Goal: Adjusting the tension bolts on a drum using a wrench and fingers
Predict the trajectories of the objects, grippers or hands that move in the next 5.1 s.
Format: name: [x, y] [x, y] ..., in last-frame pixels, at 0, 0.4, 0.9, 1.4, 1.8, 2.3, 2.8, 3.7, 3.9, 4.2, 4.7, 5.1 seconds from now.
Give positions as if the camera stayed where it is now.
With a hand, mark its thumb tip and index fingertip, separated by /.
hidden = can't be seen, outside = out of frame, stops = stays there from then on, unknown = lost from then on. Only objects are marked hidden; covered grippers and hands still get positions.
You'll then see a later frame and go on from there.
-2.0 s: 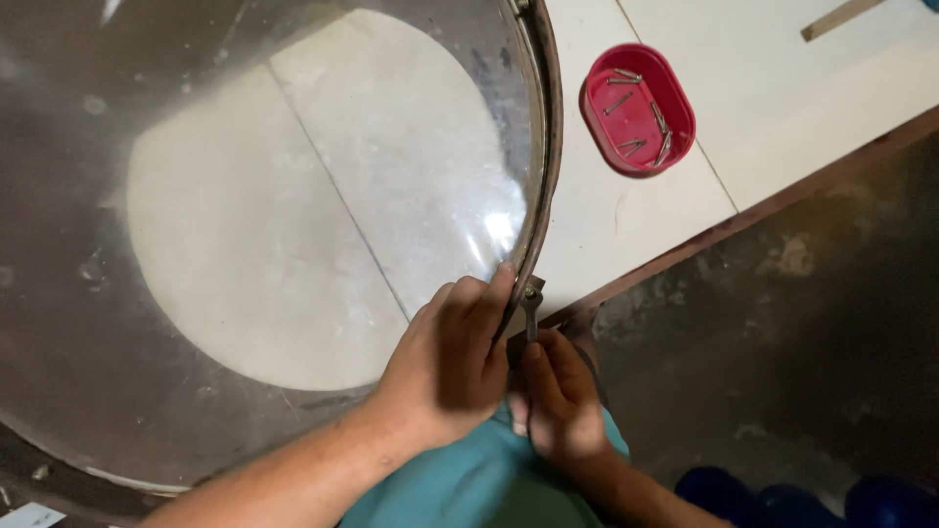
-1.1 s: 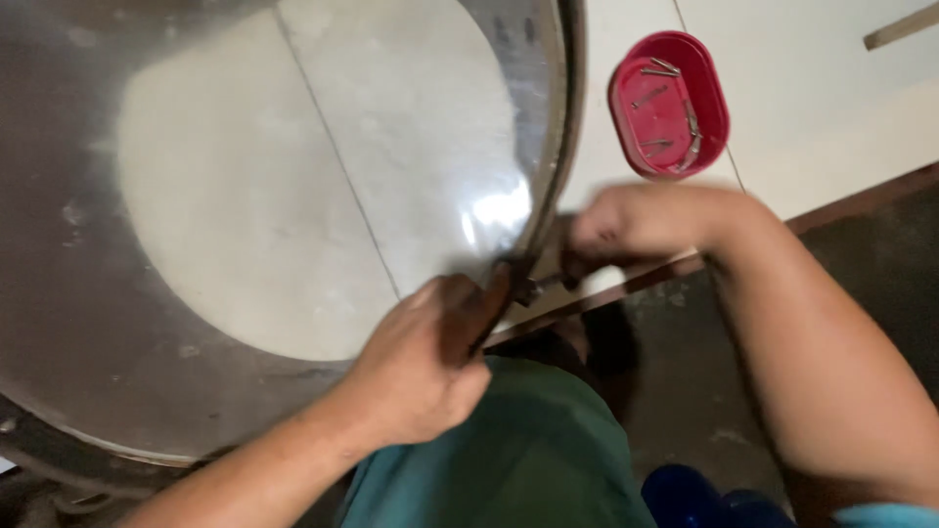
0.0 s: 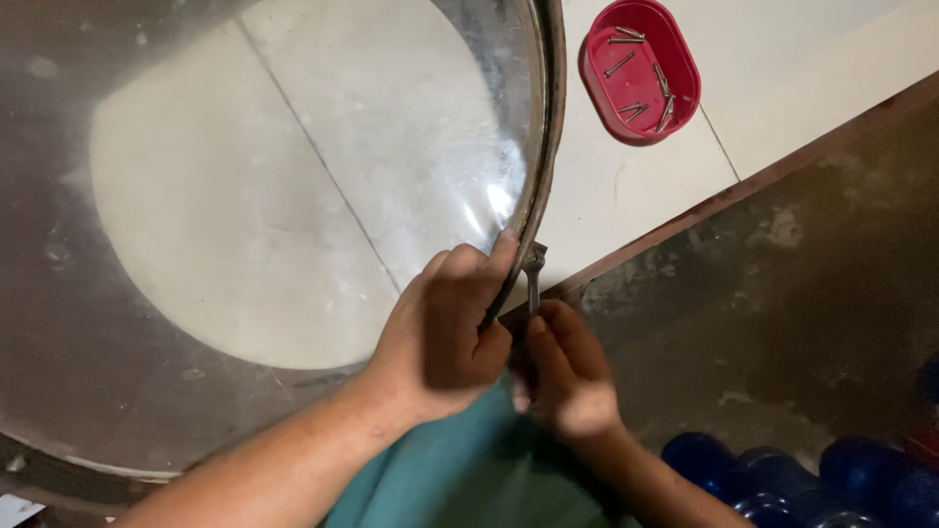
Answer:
silver open-end wrench: [534, 296] [543, 296] [563, 235] [561, 300] [532, 290] [576, 255] [597, 246] [533, 286] [535, 290] [569, 254] [612, 241] [553, 285]
large drum with clear head: [227, 164] [229, 161] [263, 161] [232, 173] [219, 185] [215, 176] [246, 151] [212, 169] [225, 164] [234, 148] [223, 173] [199, 182]
right hand: [534, 322]/[515, 333] [546, 320]/[536, 324] [609, 222]/[606, 227] [570, 323]/[572, 353] [526, 307]/[513, 337] [599, 254]/[602, 269] [637, 285]/[606, 263] [524, 307]/[511, 324] [535, 308]/[537, 333] [602, 269]/[593, 273] [629, 248]/[622, 271] [566, 302]/[573, 343]

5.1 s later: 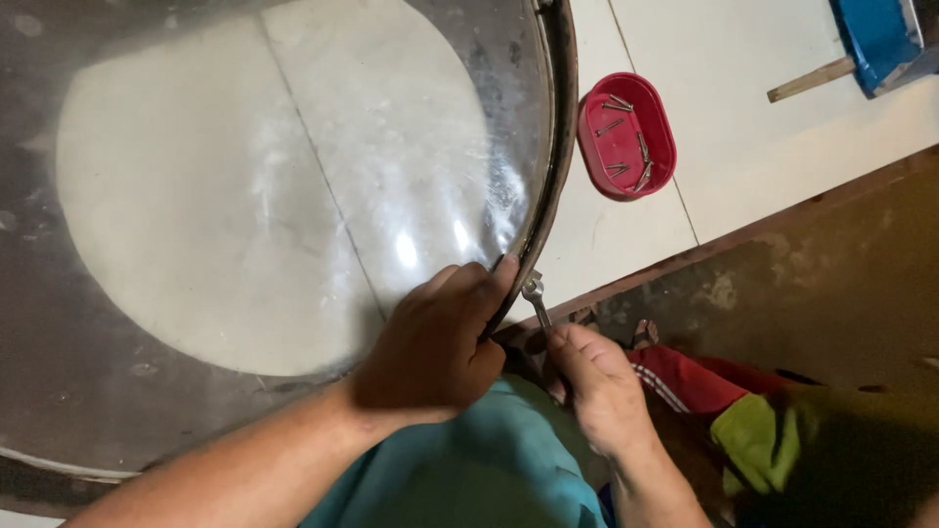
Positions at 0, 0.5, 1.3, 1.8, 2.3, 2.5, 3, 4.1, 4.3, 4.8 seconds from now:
silver open-end wrench: [543, 317] [551, 311] [582, 279] [541, 314] [569, 286] [572, 247] [608, 252] [563, 299] [555, 297] [573, 259]
large drum with clear head: [232, 173] [239, 172] [233, 170] [203, 182] [190, 192] [190, 199] [197, 189] [158, 207] [169, 198] [181, 198]
metal tension bolt: [533, 283] [533, 278] [533, 270] [533, 276] [538, 270] [538, 264] hidden [525, 284] [527, 276] [532, 265]
left hand: [485, 339]/[516, 261] [496, 337]/[514, 258] [485, 330]/[509, 262] [466, 365]/[491, 293] [474, 365]/[488, 304] [467, 365]/[488, 301] [479, 354]/[483, 309] [453, 372]/[481, 329] [462, 372]/[484, 313] [456, 362]/[486, 309]
right hand: [553, 335]/[555, 373] [557, 329]/[547, 343] [587, 307]/[580, 274] [541, 338]/[544, 313] [577, 301]/[569, 275] [590, 250]/[570, 238] [611, 254]/[605, 236] [586, 323]/[583, 294] [570, 326]/[565, 296] [597, 263]/[574, 252]

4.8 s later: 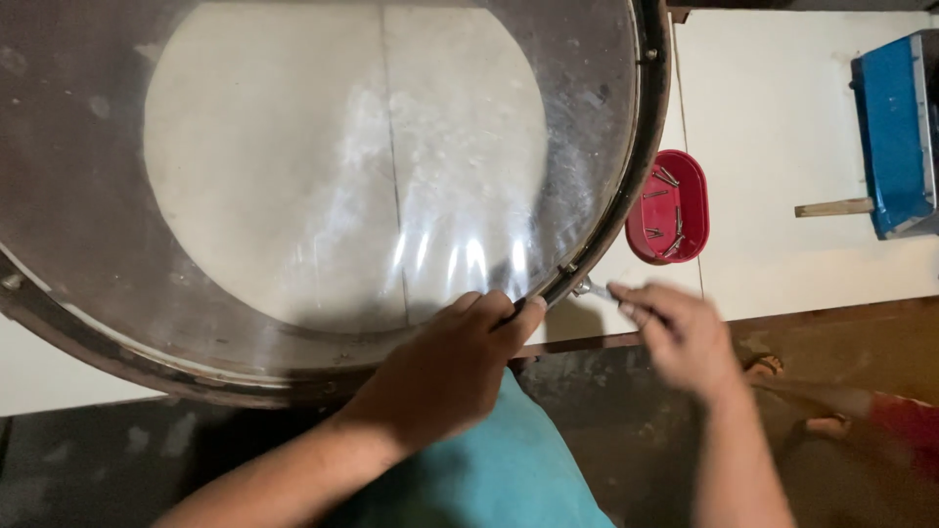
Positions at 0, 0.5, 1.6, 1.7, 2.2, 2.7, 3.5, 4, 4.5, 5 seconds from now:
silver open-end wrench: [607, 296] [631, 292] [583, 310] [603, 298] [637, 279] [580, 307] [635, 248] [587, 311] [574, 309] [603, 277]
large drum with clear head: [320, 132] [359, 126] [360, 124] [362, 125] [366, 129] [359, 126] [372, 141] [378, 137] [366, 133] [362, 123]
metal tension bolt: [581, 286] [586, 273] [582, 272] [582, 274] [586, 267] stops
left hand: [497, 349]/[539, 309] [496, 332]/[544, 294] [498, 341]/[536, 298] [493, 341]/[538, 296] [497, 337]/[544, 287] [506, 329]/[537, 290] [496, 331]/[546, 290] [497, 330]/[556, 281] [504, 333]/[542, 288] [499, 335]/[541, 285]
right hand: [629, 306]/[611, 290] [648, 309]/[637, 286] [585, 324]/[587, 306] [613, 305]/[600, 288] [655, 296]/[643, 273] [581, 334]/[584, 309] [656, 256]/[640, 237] [595, 332]/[596, 303] [576, 329]/[576, 316] [618, 286]/[598, 269]

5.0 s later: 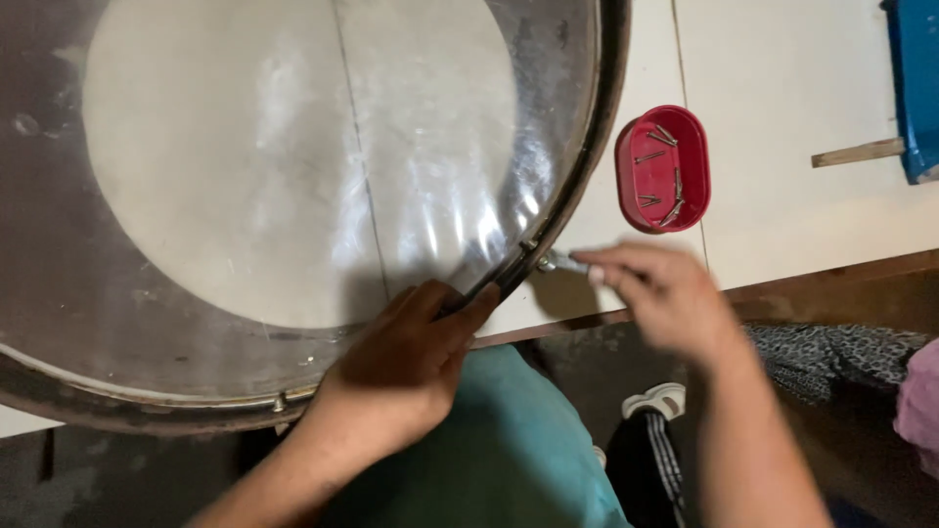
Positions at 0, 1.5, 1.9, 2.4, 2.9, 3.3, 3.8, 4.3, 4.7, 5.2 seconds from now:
silver open-end wrench: [578, 267] [562, 292] [609, 233] [555, 292] [543, 297] [552, 285] [588, 247] [568, 298] [547, 299] [569, 269]
large drum with clear head: [276, 129] [280, 140] [284, 141] [268, 132] [260, 129] [298, 137] [338, 143] [248, 125] [244, 123] [258, 125]
left hand: [459, 345]/[499, 289] [461, 341]/[500, 292] [460, 339]/[496, 294] [459, 339]/[502, 287] [465, 340]/[503, 290] [456, 338]/[497, 294] [449, 337]/[480, 286] [457, 338]/[496, 289] stops
right hand: [595, 276]/[573, 258] [583, 305]/[570, 280] [644, 238]/[610, 222] [576, 330]/[566, 293] [538, 330]/[547, 302] [579, 324]/[555, 282] [639, 267]/[595, 238] [585, 341]/[584, 304] [548, 344]/[556, 312] [614, 309]/[576, 266]

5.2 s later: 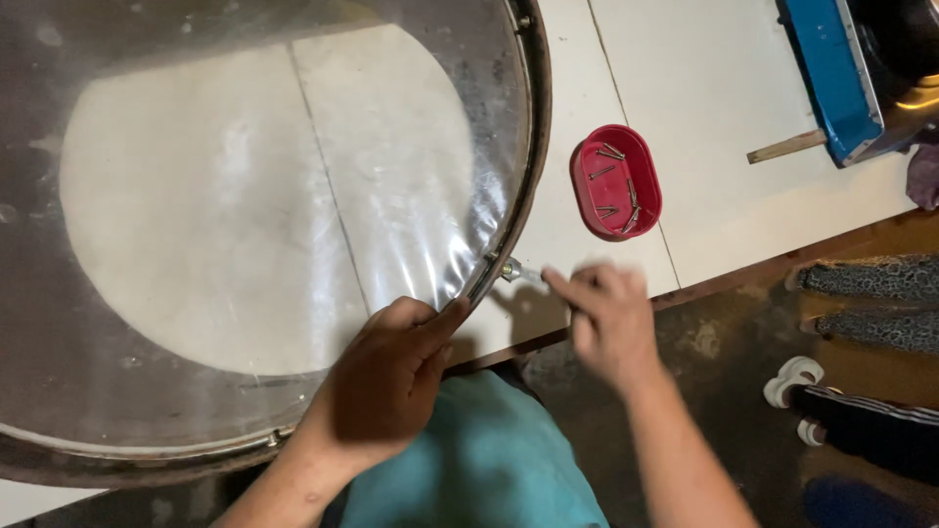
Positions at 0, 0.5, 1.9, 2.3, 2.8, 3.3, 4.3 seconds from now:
silver open-end wrench: [537, 277] [558, 272] [538, 280] [548, 250] [532, 289] [511, 298] [549, 335]
large drum with clear head: [232, 179] [240, 179] [222, 180] [239, 176] [239, 180] [283, 181] [232, 188]
right hand: [585, 309]/[543, 273] [608, 304]/[573, 265] [585, 315]/[545, 278] [599, 245]/[560, 240] [557, 327]/[545, 298] [514, 333]/[514, 305] [567, 345]/[561, 347]

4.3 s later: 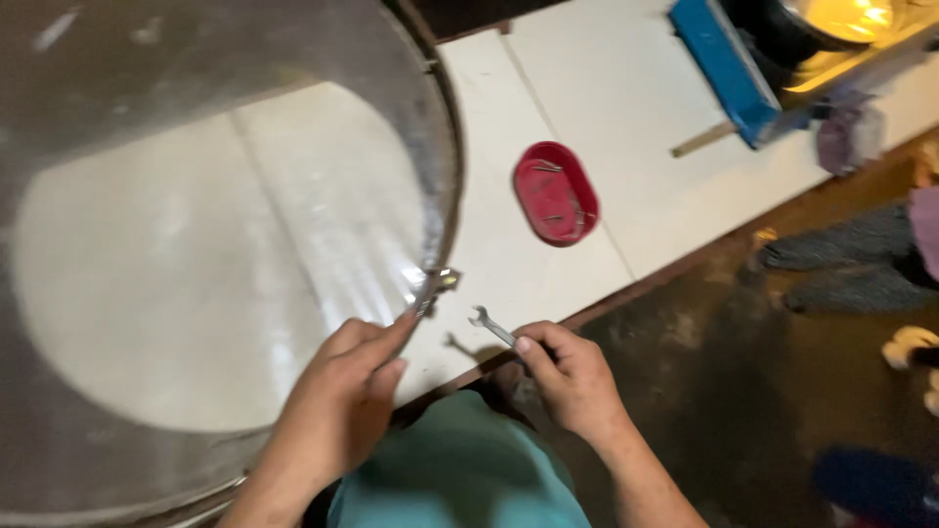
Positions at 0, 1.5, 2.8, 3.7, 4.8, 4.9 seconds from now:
silver open-end wrench: [503, 334] [498, 268] [481, 307] [483, 321] [475, 249] [478, 246]
large drum with clear head: [169, 238] [176, 231] [147, 240] [179, 228] [190, 224] [195, 223]
left hand: [396, 366]/[415, 314] [391, 361]/[419, 314] [389, 357]/[408, 307] [394, 361]/[411, 341] [393, 361]/[426, 322] [398, 360]/[426, 317]
right hand: [521, 340]/[517, 344] [518, 272]/[510, 276] [492, 324]/[488, 318] [498, 338]/[504, 350] [489, 234]/[485, 231] [499, 231]/[499, 229]

